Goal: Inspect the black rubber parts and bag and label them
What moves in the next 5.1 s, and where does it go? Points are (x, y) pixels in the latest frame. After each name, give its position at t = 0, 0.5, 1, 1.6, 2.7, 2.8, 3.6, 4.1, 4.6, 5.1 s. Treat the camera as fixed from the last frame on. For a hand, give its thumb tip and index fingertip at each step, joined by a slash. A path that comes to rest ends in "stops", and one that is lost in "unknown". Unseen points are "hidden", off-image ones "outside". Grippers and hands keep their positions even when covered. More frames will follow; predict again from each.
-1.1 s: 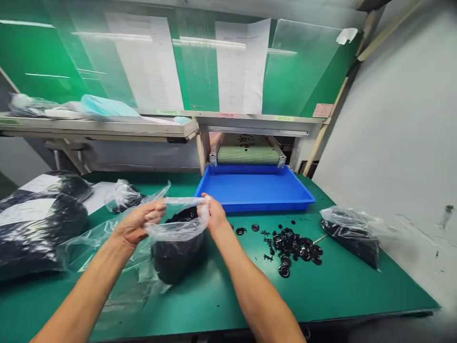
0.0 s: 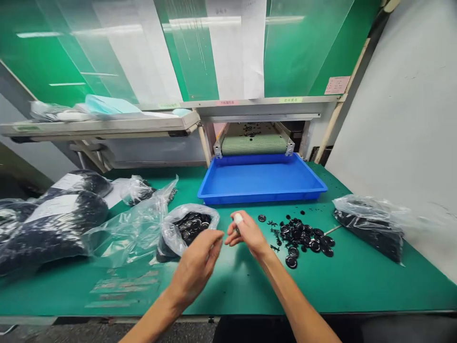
handful of black rubber discs: hidden (271, 242) (265, 246) (250, 230) (230, 227) (229, 226) (236, 228) (233, 229) (250, 225) (275, 235)
left hand: (224, 243)/(229, 240) (272, 239)/(274, 246) (264, 238)/(264, 251) (249, 222)/(255, 225) (230, 217)/(231, 222) (231, 217)/(230, 219) (238, 215)/(238, 220) (235, 214)/(236, 217) (252, 226)/(251, 239) (278, 225)/(275, 239)
right hand: (238, 219)/(228, 216) (279, 248)/(273, 238) (271, 248)/(260, 242) (269, 214)/(263, 214) (248, 215)/(240, 212) (240, 214)/(235, 214) (250, 214)/(243, 215) (250, 216)/(243, 218) (254, 226)/(246, 225) (285, 230)/(276, 229)

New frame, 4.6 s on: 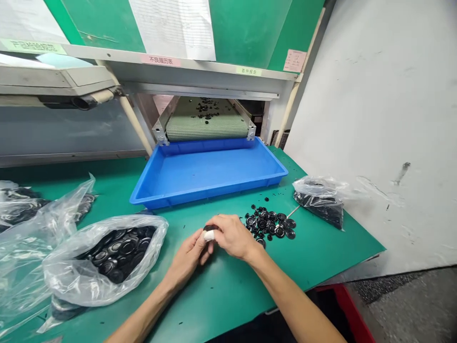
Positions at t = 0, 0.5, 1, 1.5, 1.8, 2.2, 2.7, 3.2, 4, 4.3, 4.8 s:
handful of black rubber discs: (208, 231) (239, 237) (224, 232) (247, 245) (246, 253) (249, 249) (231, 246) (227, 244) (250, 251) (252, 248) (238, 249)
left hand: (210, 234)/(210, 249) (241, 225)/(239, 242) (230, 217)/(231, 219) (249, 238)/(245, 248) (250, 243)/(246, 255) (247, 243)/(247, 256) (241, 229)/(243, 228) (235, 225)/(235, 239) (253, 239)/(249, 251) (253, 242)/(251, 252) (242, 229)/(246, 235)
right hand: (213, 231)/(203, 231) (249, 227)/(239, 228) (266, 256)/(253, 254) (262, 249)/(247, 249) (260, 255)/(243, 246) (257, 247)/(242, 240) (301, 229)/(291, 218) (300, 224)/(292, 219) (262, 252)/(252, 246) (260, 246)/(248, 242) (298, 231)/(290, 232)

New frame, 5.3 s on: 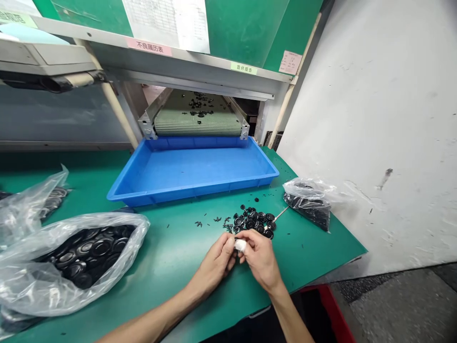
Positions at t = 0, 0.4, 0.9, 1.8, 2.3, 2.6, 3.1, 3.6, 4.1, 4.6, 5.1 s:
handful of black rubber discs: (235, 250) (231, 248) (224, 244) (234, 237) (225, 239) (219, 239) (210, 241) (211, 236) (218, 244) (224, 241) (225, 242)
left hand: (236, 236)/(237, 249) (236, 235)/(231, 250) (229, 230)/(232, 234) (233, 234)/(231, 234) unknown
right hand: (242, 242)/(234, 237) (243, 241)/(233, 240) (270, 218)/(259, 207) (238, 235)/(235, 227) unknown

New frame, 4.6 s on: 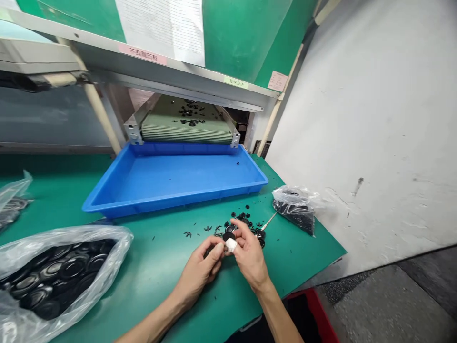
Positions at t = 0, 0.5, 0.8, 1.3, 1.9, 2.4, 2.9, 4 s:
handful of black rubber discs: (217, 251) (218, 253) (219, 254) (88, 265) hidden hidden hidden hidden
left hand: (224, 242)/(224, 249) (232, 246)/(229, 257) (223, 249)/(224, 257) (84, 259)/(89, 262) (147, 251)/(146, 241) (229, 256)/(224, 257) (227, 254)/(226, 260) (225, 249)/(222, 257)
right hand: (231, 244)/(228, 228) (239, 254)/(225, 246) (232, 243)/(226, 243) (271, 234)/(264, 226) (270, 243)/(259, 239) (236, 267)/(225, 277) (233, 256)/(223, 254) (231, 259)/(226, 257)

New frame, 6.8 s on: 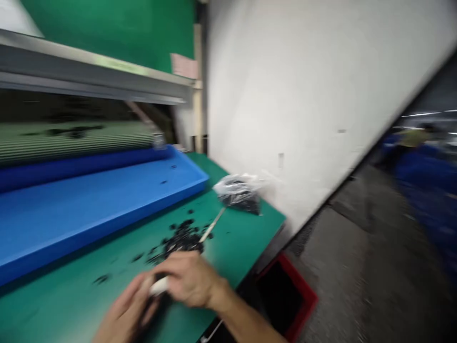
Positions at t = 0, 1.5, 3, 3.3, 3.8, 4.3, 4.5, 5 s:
handful of black rubber discs: (159, 291) (147, 294) (148, 289) (146, 294) (134, 301) (141, 294) (140, 297) (135, 309)
left hand: (168, 262)/(169, 267) (140, 285)/(148, 289) (137, 292)/(150, 287) (144, 291)/(153, 291) (128, 287)/(140, 301) (135, 285)/(152, 281) (136, 286)/(152, 282) (141, 288)/(149, 288)
right hand: (159, 290)/(140, 286) (158, 285)/(142, 288) (171, 275)/(164, 269) unknown

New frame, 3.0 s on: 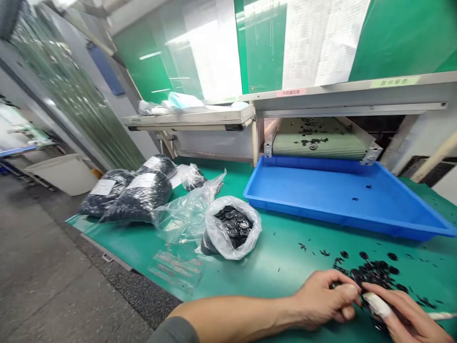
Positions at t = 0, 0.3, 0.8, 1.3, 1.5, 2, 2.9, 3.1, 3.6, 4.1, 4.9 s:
handful of black rubber discs: (353, 291) (356, 296) (349, 291) (356, 293) (357, 295) (351, 300) (357, 313) (358, 315) (336, 274) (329, 279) (340, 279)
left hand: (367, 294)/(358, 293) (362, 295)/(358, 299) (356, 278)/(353, 297) (358, 282)/(363, 290) (361, 284)/(365, 293) (368, 293)/(362, 295) (372, 291)/(359, 310) (373, 292)/(361, 312) (346, 264)/(342, 272) (334, 251)/(338, 267) (360, 278)/(356, 278)

